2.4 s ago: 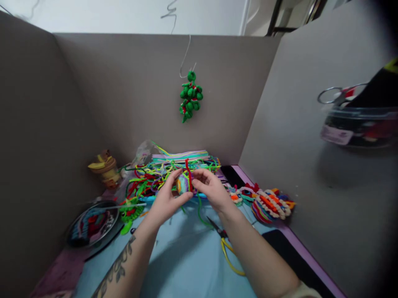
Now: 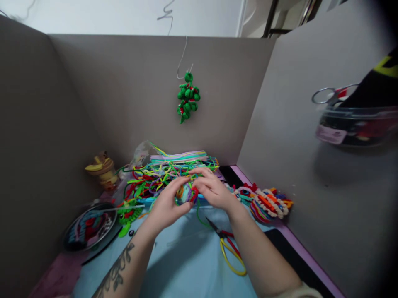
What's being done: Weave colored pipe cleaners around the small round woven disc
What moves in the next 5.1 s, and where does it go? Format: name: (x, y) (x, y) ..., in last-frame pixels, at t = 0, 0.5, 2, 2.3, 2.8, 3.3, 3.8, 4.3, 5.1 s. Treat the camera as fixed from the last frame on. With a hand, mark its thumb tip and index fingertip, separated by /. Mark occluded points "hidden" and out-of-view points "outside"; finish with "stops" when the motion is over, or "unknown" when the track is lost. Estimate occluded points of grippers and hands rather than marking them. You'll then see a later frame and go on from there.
small multicolored woven disc: (187, 193) (186, 193) (185, 187) (187, 188) (187, 189) (183, 183) (181, 182) (184, 187) (189, 193)
left hand: (190, 202)/(190, 180) (192, 203)/(191, 180) (190, 195)/(186, 174) (191, 202)/(189, 176) (190, 202)/(188, 175) (188, 191)/(181, 172) (188, 189)/(180, 172) (192, 195)/(186, 175) (196, 204)/(193, 178)
right hand: (196, 185)/(192, 190) (196, 183)/(192, 189) (196, 180)/(193, 184) (187, 190)/(188, 192) (187, 193)/(190, 193) (188, 193)/(191, 189) (188, 188)/(190, 192) (193, 183)/(190, 183) (193, 184)/(193, 193)

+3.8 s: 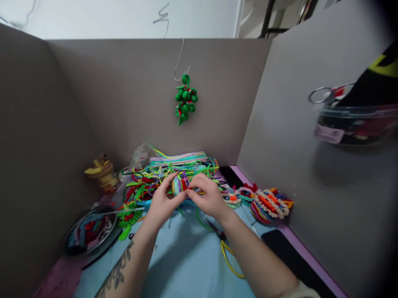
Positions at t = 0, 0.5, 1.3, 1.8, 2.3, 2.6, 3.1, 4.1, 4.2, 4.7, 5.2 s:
small multicolored woven disc: (180, 185) (184, 189) (188, 195) (184, 192) (182, 187) (183, 187) (182, 186) (183, 203) (183, 203) (183, 199) (185, 201)
left hand: (187, 191)/(180, 174) (191, 198)/(185, 177) (196, 206)/(192, 180) (192, 204)/(190, 181) (190, 197)/(183, 174) (191, 197)/(184, 175) (190, 196)/(181, 171) (191, 213)/(192, 191) (192, 215)/(193, 191) (191, 208)/(190, 186) (192, 213)/(195, 193)
right hand: (187, 190)/(190, 194) (192, 185)/(189, 185) (192, 186)/(193, 195) (195, 188)/(195, 191) (189, 184)/(191, 183) (184, 189)/(192, 195) (185, 186)/(191, 192) (188, 204)/(186, 205) (188, 203)/(188, 206) (189, 197)/(190, 199) (193, 200)/(193, 202)

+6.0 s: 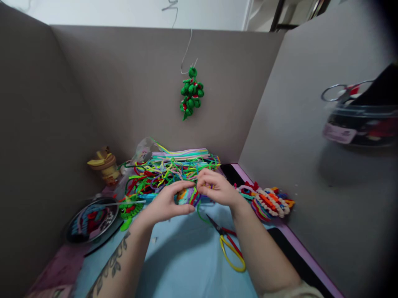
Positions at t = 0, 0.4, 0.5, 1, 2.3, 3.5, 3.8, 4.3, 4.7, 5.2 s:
small multicolored woven disc: (188, 196) (188, 192) (187, 191) (188, 191) (190, 192) (189, 186) (186, 187) (188, 186) (186, 186) (186, 184)
left hand: (195, 209)/(196, 186) (195, 203)/(194, 180) (194, 201)/(192, 179) (195, 201)/(195, 179) (196, 201)/(193, 178) (189, 191)/(191, 175) (188, 195)/(191, 177) (189, 194)/(193, 176) (188, 193)/(192, 177) (192, 195)/(184, 167)
right hand: (197, 189)/(199, 194) (196, 183)/(196, 183) (195, 181)/(195, 183) (193, 182)/(195, 188) (197, 186)/(190, 184) (196, 186)/(189, 180) (193, 183)/(190, 185) (191, 184)/(194, 183) (189, 183)/(191, 186) (192, 178)/(192, 183)

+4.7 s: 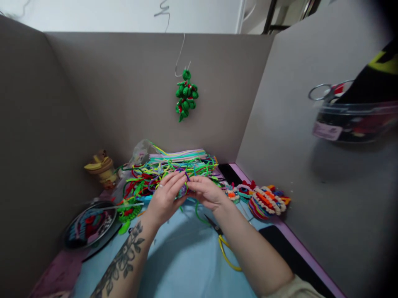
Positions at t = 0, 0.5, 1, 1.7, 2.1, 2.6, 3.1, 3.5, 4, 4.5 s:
small multicolored woven disc: (183, 187) (183, 185) (180, 183) (178, 185) (182, 186) (178, 177) stops
left hand: (185, 194)/(188, 178) (189, 195)/(180, 169) (188, 194)/(174, 166) (185, 192)/(178, 169) (188, 196)/(180, 169) (174, 178)/(176, 169) (172, 177)/(174, 172) (175, 178)/(172, 169) stops
right hand: (186, 184)/(188, 186) (188, 179)/(189, 183) (191, 173)/(187, 173) (188, 181)/(184, 180) (190, 184)/(188, 188) (189, 176)/(192, 170) (188, 177)/(190, 171) (185, 182)/(189, 171) (185, 187)/(189, 173) (183, 183)/(189, 171)

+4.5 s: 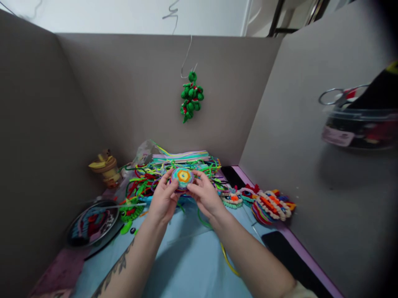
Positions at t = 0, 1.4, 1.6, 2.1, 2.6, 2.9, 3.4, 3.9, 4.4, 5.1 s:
small multicolored woven disc: (183, 178) (180, 179) (156, 170) (91, 171) (84, 174) (82, 174) (107, 174) (164, 181) (188, 195) (183, 185)
red pipe cleaner: hidden hidden hidden hidden hidden (150, 155) (145, 136) (162, 209) (194, 223) (207, 210)
left hand: (179, 179)/(174, 169) (186, 187)/(180, 169) (162, 177)/(155, 161) (86, 168)/(81, 167) (78, 170)/(79, 167) (75, 170)/(77, 168) (95, 178)/(113, 161) (155, 186)/(164, 168) (187, 201)/(194, 182) (185, 190)/(184, 173)
right hand: (187, 185)/(192, 173) (184, 192)/(185, 186) (189, 185)/(189, 181) (175, 192)/(172, 194) (148, 183)/(144, 183) (154, 157)/(156, 161) (156, 142)/(158, 147) (175, 182)/(173, 179) (193, 182)/(189, 181) (202, 182)/(195, 181)

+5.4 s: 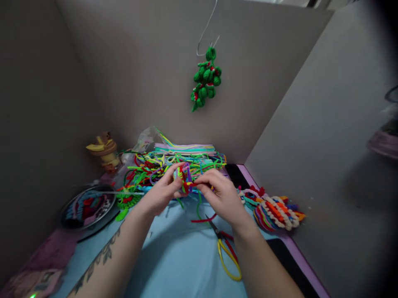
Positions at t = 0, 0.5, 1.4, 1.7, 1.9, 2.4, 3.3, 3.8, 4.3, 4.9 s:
small multicolored woven disc: (183, 179) (182, 178) (181, 181) (182, 183) (183, 183) (185, 182) (182, 176) (180, 175) (188, 167) (183, 171)
red pipe cleaner: (205, 219) (209, 226) (215, 226) (210, 219) (210, 220) (208, 220) hidden hidden (200, 212) (194, 179)
left hand: (183, 177)/(185, 164) (188, 193)/(183, 161) (183, 188)/(183, 170) (184, 190)/(186, 174) (184, 190)/(188, 174) (186, 185)/(189, 172) (188, 186)/(185, 166) (185, 186)/(183, 165) (187, 179)/(172, 158) (180, 171)/(178, 169)
right hand: (199, 184)/(194, 186) (198, 185)/(195, 189) (194, 190)/(191, 192) (193, 189)/(190, 192) (195, 188)/(191, 193) (194, 184)/(191, 188) (194, 184)/(190, 186) (187, 188)/(187, 189) (193, 181)/(193, 185) (200, 178)/(195, 180)

